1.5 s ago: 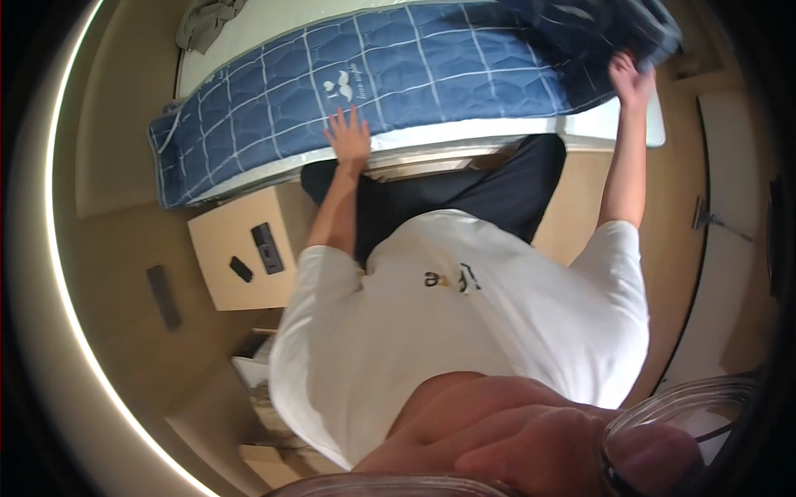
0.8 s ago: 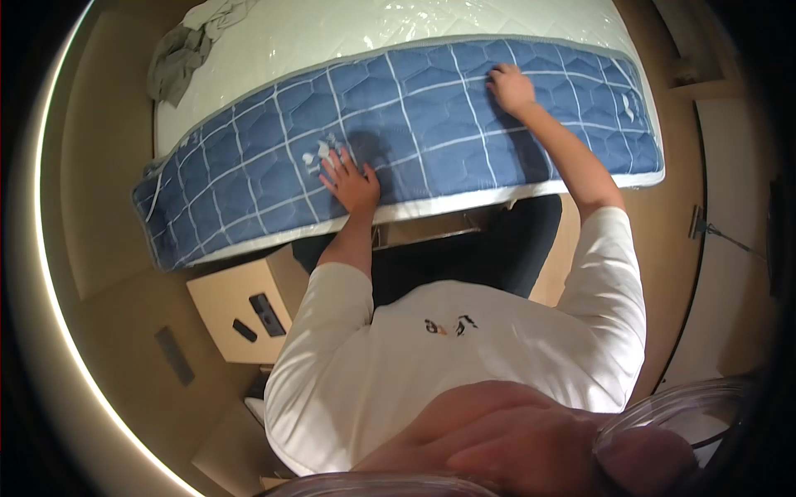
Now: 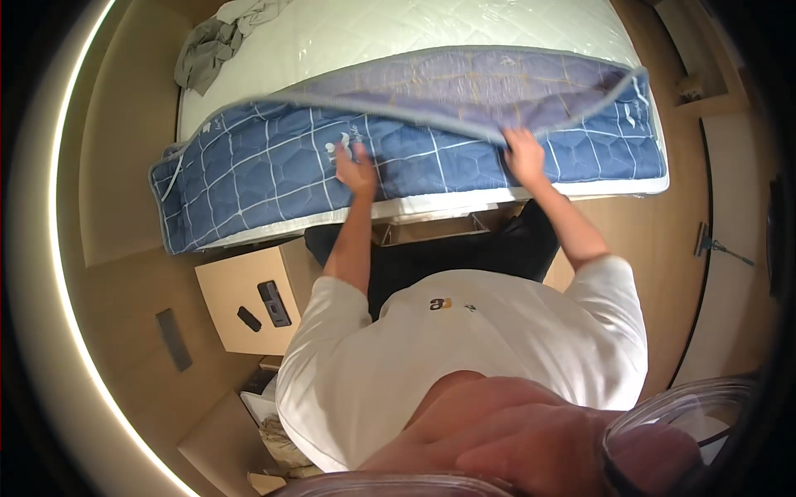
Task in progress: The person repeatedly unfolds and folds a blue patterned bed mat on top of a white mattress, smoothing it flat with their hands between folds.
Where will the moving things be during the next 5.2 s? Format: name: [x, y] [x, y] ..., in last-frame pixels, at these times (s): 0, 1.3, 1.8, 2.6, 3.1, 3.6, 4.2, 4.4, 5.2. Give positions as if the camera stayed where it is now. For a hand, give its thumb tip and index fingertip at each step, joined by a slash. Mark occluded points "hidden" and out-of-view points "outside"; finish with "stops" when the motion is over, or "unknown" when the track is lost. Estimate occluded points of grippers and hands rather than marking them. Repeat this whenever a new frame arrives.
blue checked quilted bed mat: [410, 137] [341, 100] [301, 59] [342, 153] [348, 169] [338, 127] [341, 140] [328, 158] [306, 158]
left hand: [359, 144]/[336, 139] [102, 118]/[110, 111] [106, 216]/[113, 196] [209, 255]/[215, 249] [184, 287]/[185, 278] [162, 218]/[164, 222] [263, 146]/[253, 133] [272, 191]/[259, 177] [179, 234]/[179, 243]
right hand: [517, 148]/[511, 133] [648, 40]/[652, 55] [699, 95]/[695, 99] [659, 162]/[657, 169] [672, 177]/[670, 179] [657, 132]/[667, 151] [455, 110]/[467, 86] [428, 141]/[439, 118] [417, 211]/[420, 188]

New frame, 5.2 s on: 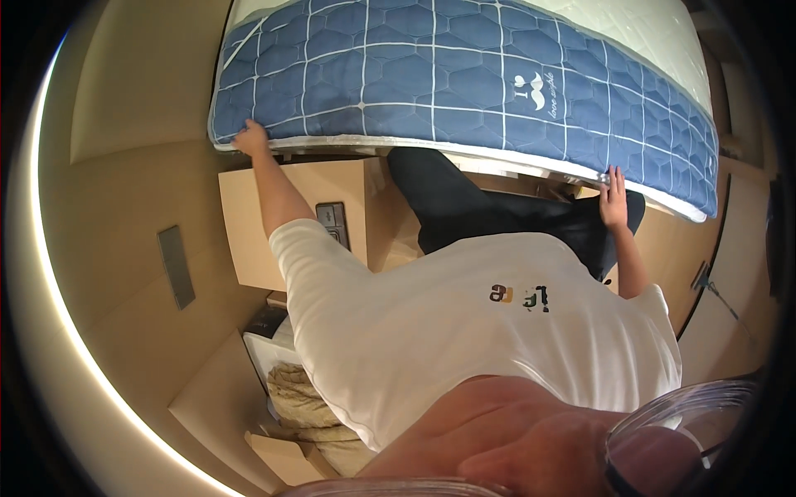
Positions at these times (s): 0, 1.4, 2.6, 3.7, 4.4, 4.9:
blue checked quilted bed mat: [473, 77] [599, 116] [578, 108] [594, 107] [547, 82] [544, 79]
left hand: [251, 118]/[243, 131] [527, 162]/[526, 119] [543, 157]/[555, 121] [576, 165]/[599, 145] [456, 152]/[458, 136] [465, 48]/[446, 50]
right hand: [604, 184]/[612, 166] [702, 193]/[693, 190] [612, 175]/[612, 152] [708, 168]/[713, 173] [452, 127]/[450, 103] [621, 139]/[622, 140]

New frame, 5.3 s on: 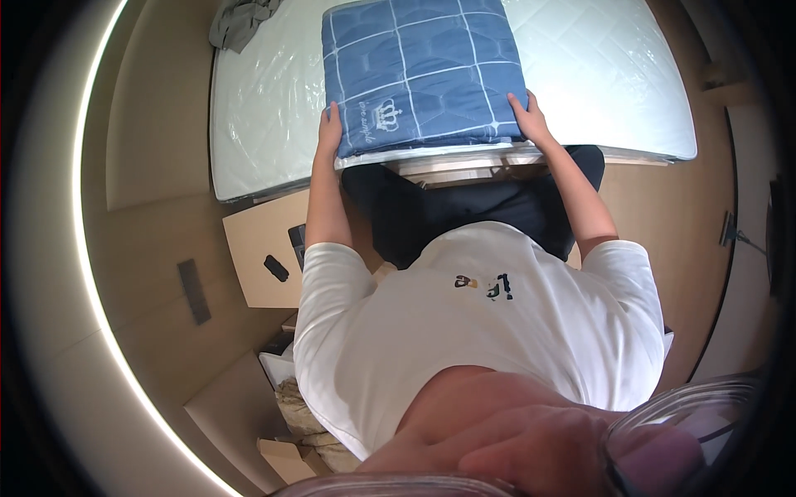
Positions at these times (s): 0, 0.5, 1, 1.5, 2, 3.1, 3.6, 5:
blue checked quilted bed mat: [423, 72] [434, 80] [438, 69] [438, 72] [431, 77] [429, 78] [482, 83] [461, 73]
left hand: [335, 102]/[330, 107] [350, 102]/[348, 101] [353, 100]/[357, 96] [354, 136]/[358, 134] [356, 126]/[350, 122] [360, 126]/[353, 116] [451, 139]/[441, 112] [250, 151]/[251, 164]
right hand: [509, 93]/[526, 91] [533, 89]/[528, 95] [540, 114]/[536, 118] [536, 128]/[542, 123] [536, 112]/[536, 112] [395, 146]/[386, 112] [597, 28]/[608, 26] [600, 122]/[623, 119]

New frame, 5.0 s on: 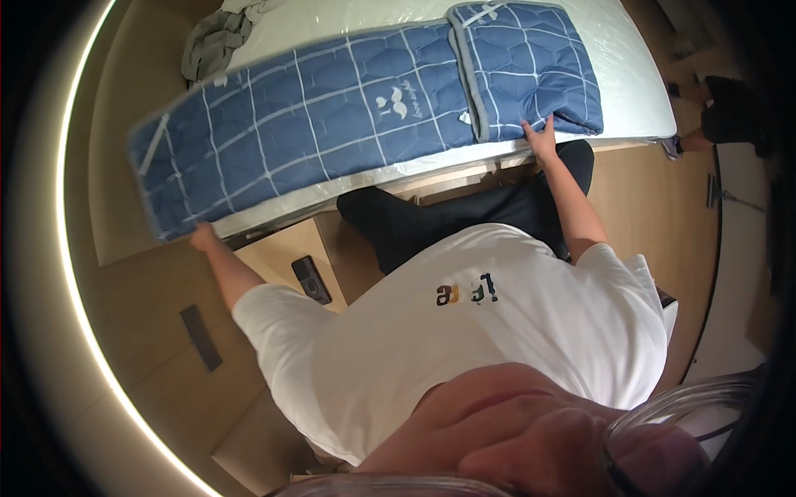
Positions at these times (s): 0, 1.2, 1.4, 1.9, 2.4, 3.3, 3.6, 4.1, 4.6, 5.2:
blue checked quilted bed mat: [373, 106] [511, 78] [511, 78] [455, 78] [476, 76] [503, 129] [478, 139] outside [425, 25] [391, 124]
left hand: [196, 214]/[200, 227] [424, 122]/[402, 112] [419, 133]/[399, 120] [421, 141]/[399, 127] [428, 124]/[408, 112] [252, 253]/[254, 238] [249, 288]/[257, 279] unknown
right hand: [526, 121]/[550, 111] [586, 93]/[585, 92] [556, 79]/[559, 76] [496, 57]/[480, 33] [512, 56]/[508, 39] [679, 162]/[670, 151] [691, 205]/[683, 200] unknown

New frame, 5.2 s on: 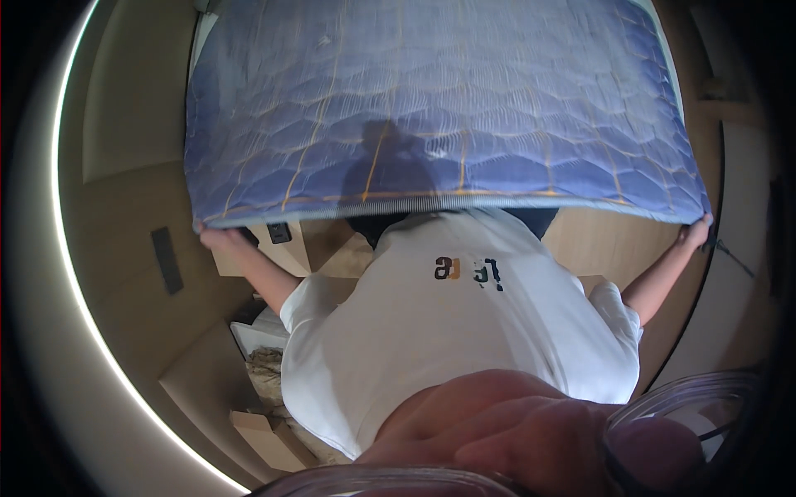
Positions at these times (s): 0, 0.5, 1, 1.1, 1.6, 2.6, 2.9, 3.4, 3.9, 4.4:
blue checked quilted bed mat: [442, 106] [407, 88] [390, 55] [411, 67] [406, 70] [373, 73] [398, 71] [505, 83] [507, 85] [446, 73]
left hand: [200, 219]/[202, 205] [187, 182]/[188, 184] [251, 31]/[244, 41] [267, 70]/[254, 84] [204, 115]/[217, 116] [196, 97]/[191, 99] [340, 104]/[345, 73] [371, 133]/[390, 107] [388, 132]/[379, 105] [399, 127]/[407, 91]
right hand: [705, 214]/[701, 207] [699, 169]/[699, 180] [598, 44]/[611, 41] [534, 69]/[544, 51] [480, 98]/[491, 77] [478, 91]/[490, 72] [482, 94]/[494, 75] [652, 165]/[645, 172] [676, 133]/[677, 134] [504, 128]/[490, 100]

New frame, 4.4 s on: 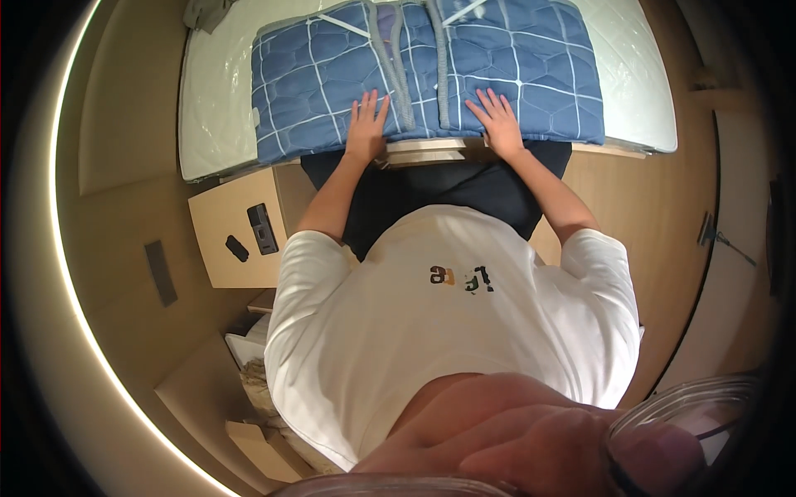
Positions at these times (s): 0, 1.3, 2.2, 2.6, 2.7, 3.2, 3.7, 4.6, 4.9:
blue checked quilted bed mat: [425, 72] [466, 62] [275, 111] [346, 78] [340, 74] [361, 68] [370, 74] [314, 73] [314, 73]
left hand: [384, 138]/[388, 98] [421, 124]/[446, 100] [322, 158]/[314, 150] [302, 74]/[299, 77] [292, 70]/[288, 74] [298, 100]/[299, 104] [292, 127]/[301, 126] [324, 114]/[326, 117] [236, 285]/[243, 294]
right hand: [495, 125]/[475, 96] [628, 66]/[643, 80] [328, 111]/[329, 104] [480, 89]/[502, 91] [472, 91]/[495, 91] [477, 88]/[481, 87] [475, 122]/[494, 111] [475, 87]/[477, 59] [438, 83]/[435, 60]

